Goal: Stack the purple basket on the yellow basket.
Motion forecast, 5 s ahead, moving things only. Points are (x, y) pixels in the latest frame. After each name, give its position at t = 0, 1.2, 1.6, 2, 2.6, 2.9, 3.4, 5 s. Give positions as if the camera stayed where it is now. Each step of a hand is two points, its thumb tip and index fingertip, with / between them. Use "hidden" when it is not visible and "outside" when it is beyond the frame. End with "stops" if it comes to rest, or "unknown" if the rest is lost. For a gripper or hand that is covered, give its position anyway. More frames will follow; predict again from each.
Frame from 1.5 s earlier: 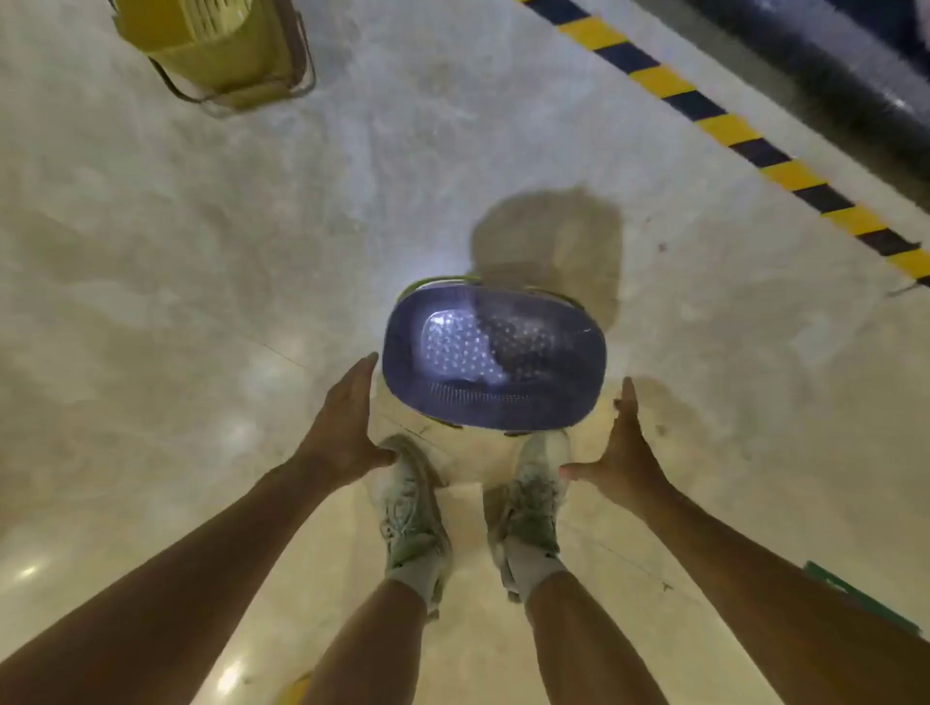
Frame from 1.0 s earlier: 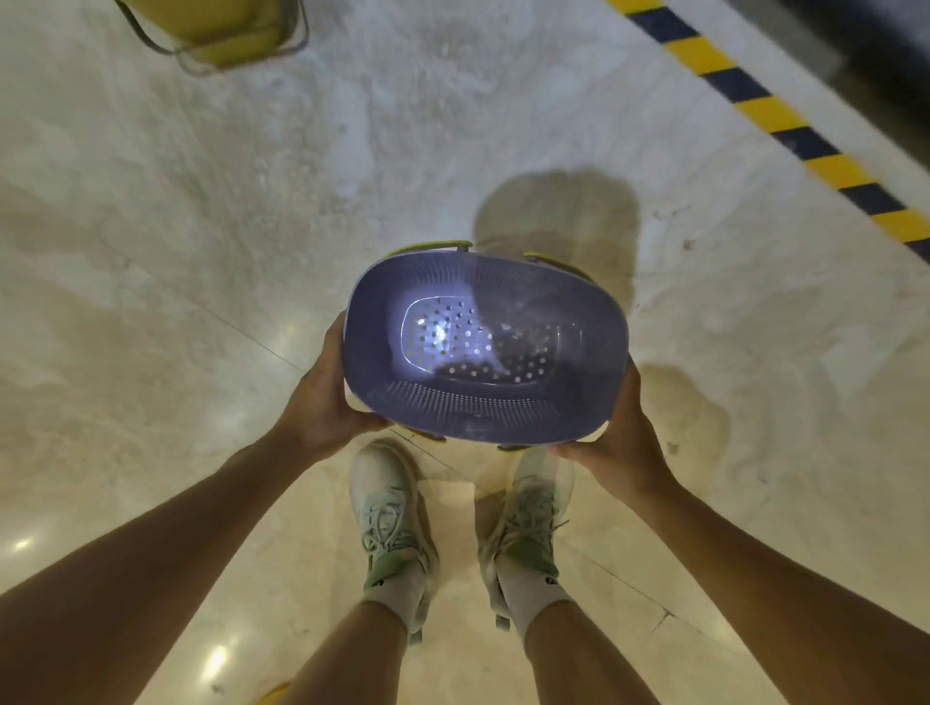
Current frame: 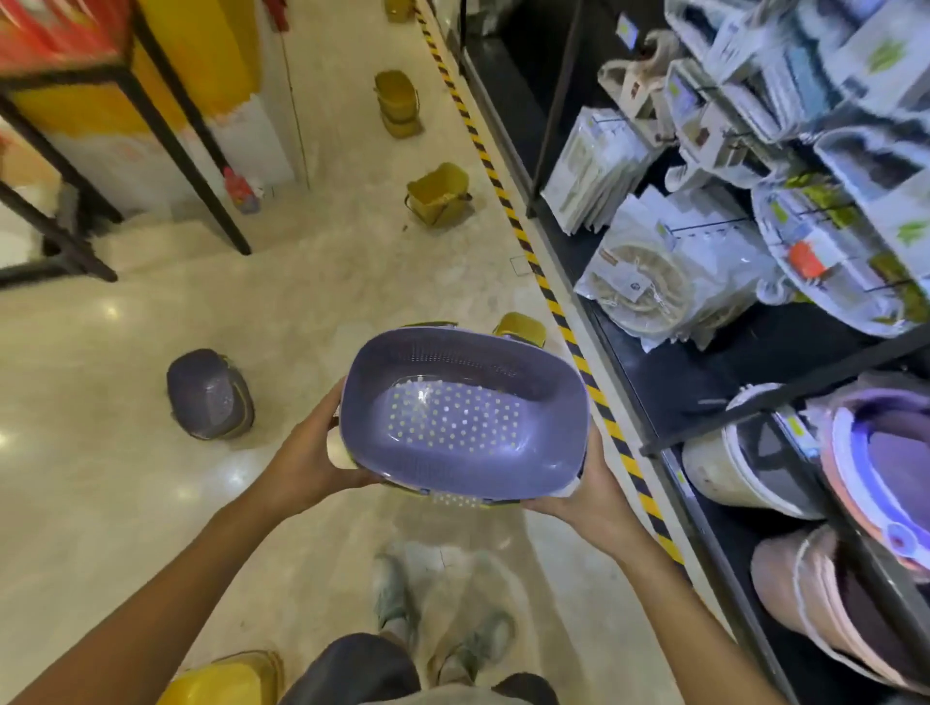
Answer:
purple basket with yellow handles: (465, 414) (292, 70) outside outside outside outside outside (421, 73)
left hand: (392, 475)/(359, 365) (246, 120)/(194, 39) (250, 36)/outside outside outside outside outside (402, 59)/(417, 51)
right hand: (518, 491)/(566, 392) (351, 133)/(389, 53) (338, 45)/outside outside outside outside outside (410, 74)/(438, 87)

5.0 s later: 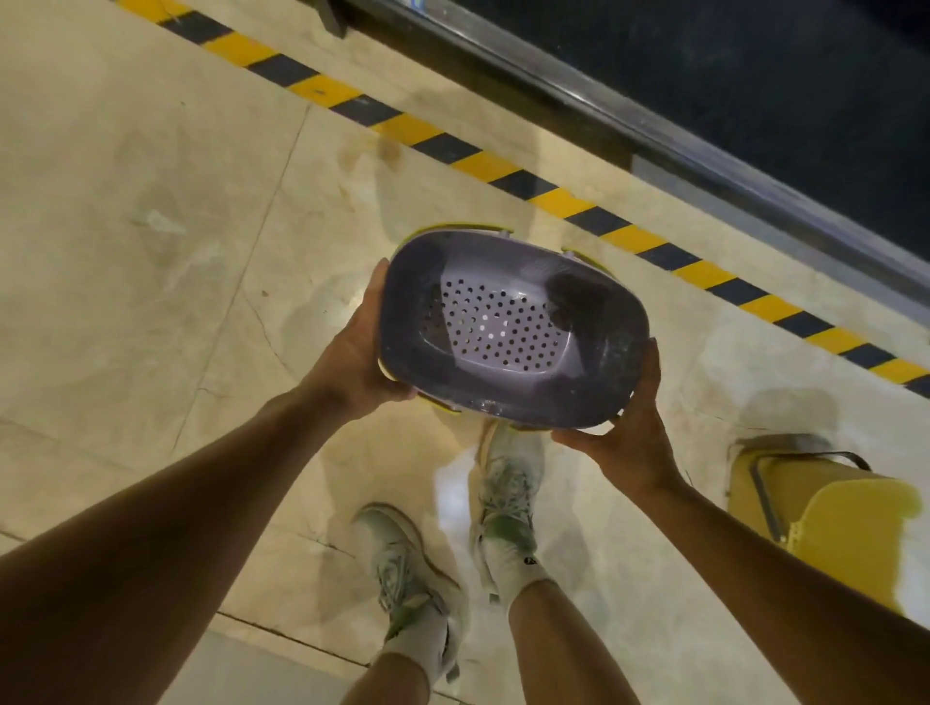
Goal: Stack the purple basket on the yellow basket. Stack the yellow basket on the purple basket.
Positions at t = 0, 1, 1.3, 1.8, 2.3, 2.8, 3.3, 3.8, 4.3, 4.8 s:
purple basket with yellow handles: (511, 329) (634, 551) (634, 551) hidden hidden hidden hidden hidden hidden hidden

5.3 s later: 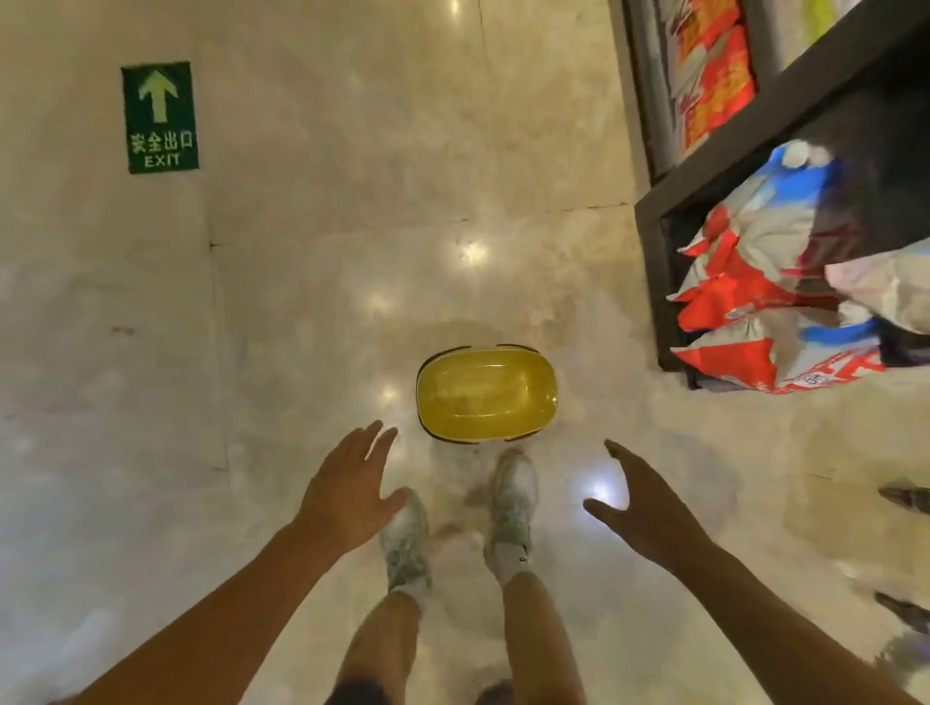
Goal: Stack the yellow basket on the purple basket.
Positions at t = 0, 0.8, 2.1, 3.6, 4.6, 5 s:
left hand: (408, 483)/(391, 423) (444, 437)/(409, 384) unknown
right hand: (585, 500)/(609, 439) (518, 420)/(537, 362) unknown

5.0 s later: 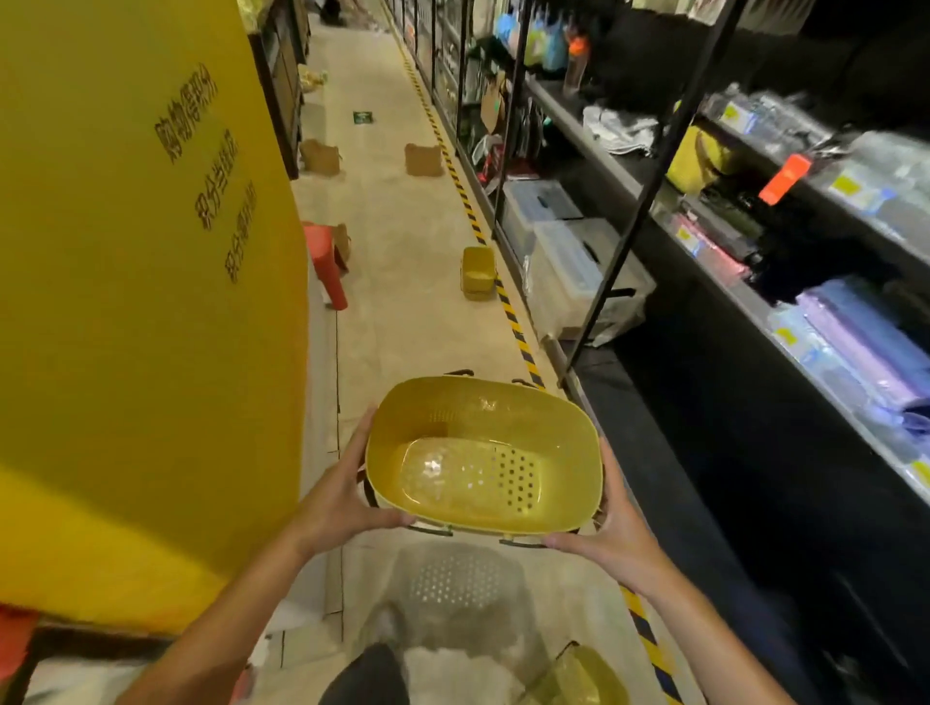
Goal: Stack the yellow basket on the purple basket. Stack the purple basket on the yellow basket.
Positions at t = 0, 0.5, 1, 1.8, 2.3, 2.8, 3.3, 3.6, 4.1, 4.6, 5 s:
yellow basket with dark handles: (484, 455) (539, 338) (572, 364) (542, 462) (548, 468) (553, 468) (553, 468) (553, 468) (553, 468) hidden hidden
left hand: (419, 526)/(379, 404) (478, 325)/(480, 259) (535, 325)/(548, 286) (518, 426)/(536, 401) (520, 429)/(550, 412) (528, 395)/(557, 383) (564, 317)/(595, 314) (585, 338)/(621, 344) (608, 549)/(668, 595) outside outside
right hand: (541, 543)/(593, 432) (552, 366)/(622, 323) (579, 373)/(636, 361) (547, 467)/(586, 478) (550, 458)/(586, 476) (554, 461)/(587, 467) (569, 397)/(601, 410) (555, 437)/(587, 464) (508, 692)/outside outside outside

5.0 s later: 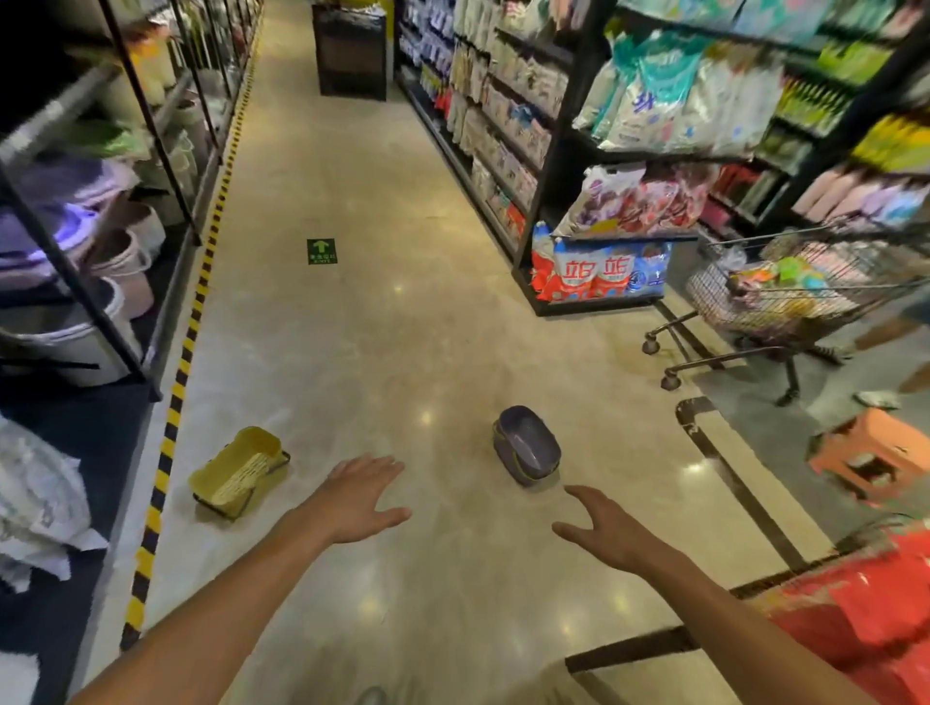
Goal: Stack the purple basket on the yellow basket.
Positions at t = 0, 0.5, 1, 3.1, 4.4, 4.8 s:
purple basket with yellow handles: (526, 443) (526, 443) (526, 443) (576, 370) (597, 449) (516, 663)
left hand: (409, 506)/(401, 456) (462, 384)/(463, 358) (507, 320)/(511, 308) (555, 337)/(579, 324) (566, 368)/(646, 362) (535, 516)/(645, 591)
right hand: (553, 525)/(568, 487) (555, 425)/(572, 411) (572, 351)/(583, 352) (584, 375)/(617, 370) (533, 393)/(592, 459) (424, 560)/outside

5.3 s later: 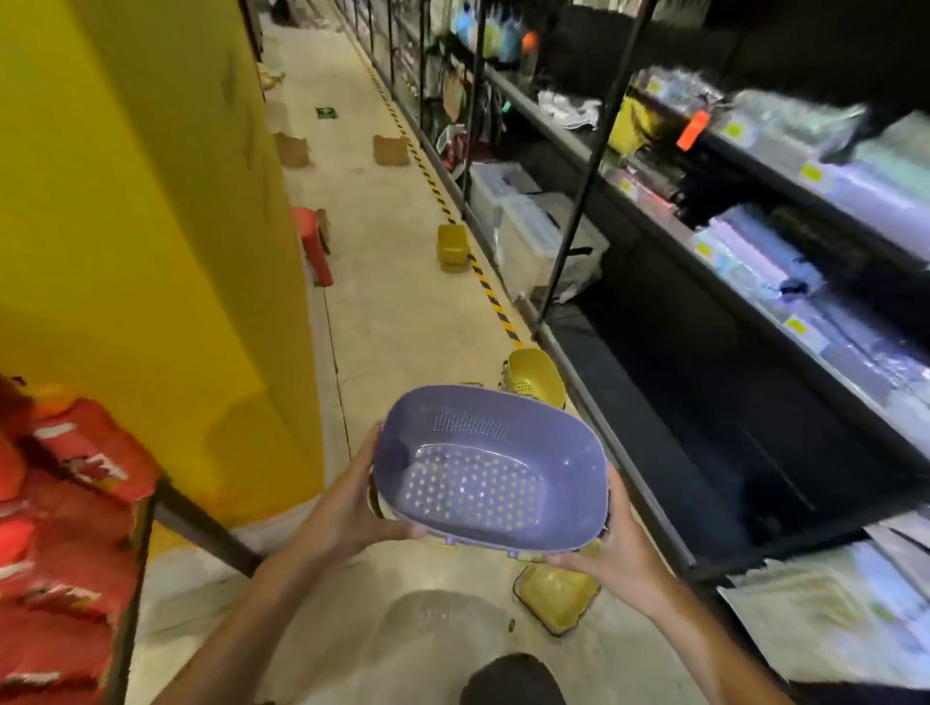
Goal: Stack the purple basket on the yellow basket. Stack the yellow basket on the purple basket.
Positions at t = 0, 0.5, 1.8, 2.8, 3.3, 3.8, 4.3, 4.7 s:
purple basket with yellow handles: (491, 470) (496, 359) (556, 306) (539, 382) (532, 388) stops
left hand: (428, 532)/(388, 415) (459, 357)/(445, 287) (523, 266)/(544, 242) (522, 340)/(546, 328) (513, 349)/(537, 340) (542, 296)/(564, 293) (565, 265)/(584, 283) (596, 327)/(626, 347)
right hand: (547, 562)/(593, 453) (525, 400)/(571, 345) (554, 284)/(601, 293) (533, 378)/(566, 385) (531, 385)/(561, 381) (555, 347)/(574, 356) (554, 322)/(575, 342) (554, 399)/(570, 437)

